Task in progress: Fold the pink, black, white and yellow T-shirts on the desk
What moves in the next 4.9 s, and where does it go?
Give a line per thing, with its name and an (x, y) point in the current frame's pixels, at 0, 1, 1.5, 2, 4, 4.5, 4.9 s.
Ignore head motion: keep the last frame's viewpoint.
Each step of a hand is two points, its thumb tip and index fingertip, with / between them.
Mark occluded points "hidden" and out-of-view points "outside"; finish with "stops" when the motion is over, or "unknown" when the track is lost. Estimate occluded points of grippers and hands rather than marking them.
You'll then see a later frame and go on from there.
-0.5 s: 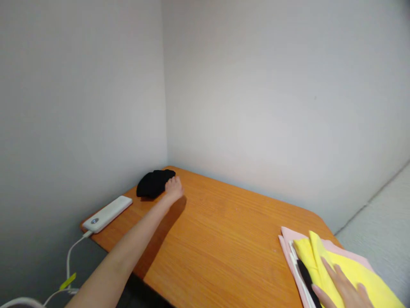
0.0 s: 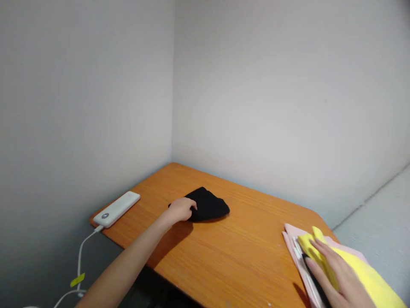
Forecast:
black T-shirt with logo: (205, 205) (234, 291) hidden (243, 228) (196, 224) (188, 230) (204, 233)
left hand: (191, 210)/(196, 210) (207, 260)/(206, 251) (127, 186)/(141, 171) (207, 147)/(200, 145) (185, 240)/(181, 233) unknown

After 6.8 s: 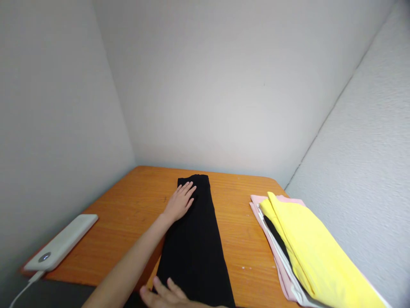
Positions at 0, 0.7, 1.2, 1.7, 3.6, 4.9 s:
black T-shirt with logo: (194, 248) (193, 255) (195, 243) (244, 250) (146, 214) (115, 173)
pink T-shirt: (269, 240) (269, 240) (269, 240) (269, 240) (160, 294) (150, 187)
stack of folded yellow, black and white T-shirts: (311, 248) (311, 248) (311, 248) (311, 248) (173, 264) (43, 177)
left hand: (193, 199)/(196, 189) outside (175, 221)/(163, 227) (227, 220)/(218, 208) (130, 249)/(145, 232) (129, 243)/(126, 232)
right hand: outside/(136, 305) outside (219, 228)/(226, 229) (270, 237)/(277, 238) (191, 180)/(195, 169) (152, 167)/(156, 166)

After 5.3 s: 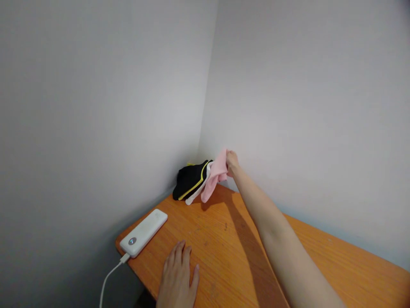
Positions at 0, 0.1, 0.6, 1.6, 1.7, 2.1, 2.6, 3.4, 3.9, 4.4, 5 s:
black T-shirt with logo: (188, 179) (188, 179) (188, 179) (206, 183) stops
pink T-shirt: (222, 175) (225, 167) (294, 293) outside outside outside outside outside hidden hidden (303, 291)
stack of folded yellow, black and white T-shirts: (198, 187) (198, 187) (198, 187) (224, 194) (222, 191) (215, 191) stops
left hand: (195, 266)/(190, 249) (194, 266)/(190, 249) (198, 262)/(191, 247) (223, 209)/(221, 204) (219, 207)/(217, 203) (262, 244)/(253, 246) outside (290, 215)/(294, 205) unknown

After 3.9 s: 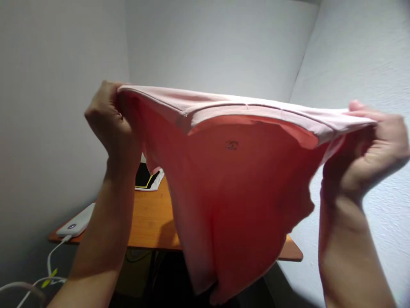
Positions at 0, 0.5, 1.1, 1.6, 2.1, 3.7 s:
pink T-shirt: (234, 188) (217, 176) (206, 210) (206, 216) (206, 217) (211, 216)
left hand: (128, 93)/(134, 96) (165, 118)/(154, 97) (165, 182)/(163, 178) unknown
right hand: (373, 122)/(353, 110) (277, 143)/(286, 127) (228, 200)/(232, 194) (233, 193)/(239, 190) (239, 194)/(242, 191) unknown

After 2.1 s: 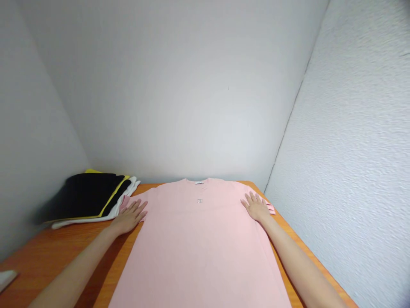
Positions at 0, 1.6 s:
pink T-shirt: (199, 244) (198, 283)
left hand: (143, 213)/(145, 203) outside

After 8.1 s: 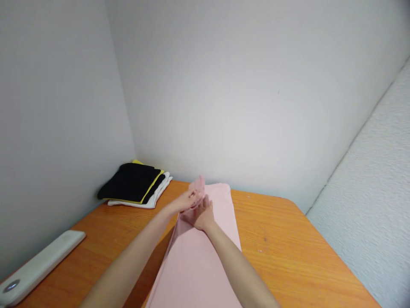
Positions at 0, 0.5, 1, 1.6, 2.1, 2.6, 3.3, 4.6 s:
black T-shirt with logo: (130, 183) (130, 183) (130, 183) (130, 183) (130, 183) (130, 183) (130, 183) (122, 178)
pink T-shirt: (202, 252) (208, 256) outside outside outside (213, 269) outside (274, 235)
left hand: (195, 195)/(195, 197) (199, 225)/(200, 213) (157, 307)/outside outside (139, 261)/(165, 247) (189, 306)/(192, 270) outside (131, 183)/(129, 182)
right hand: (185, 215)/(193, 199) outside unknown

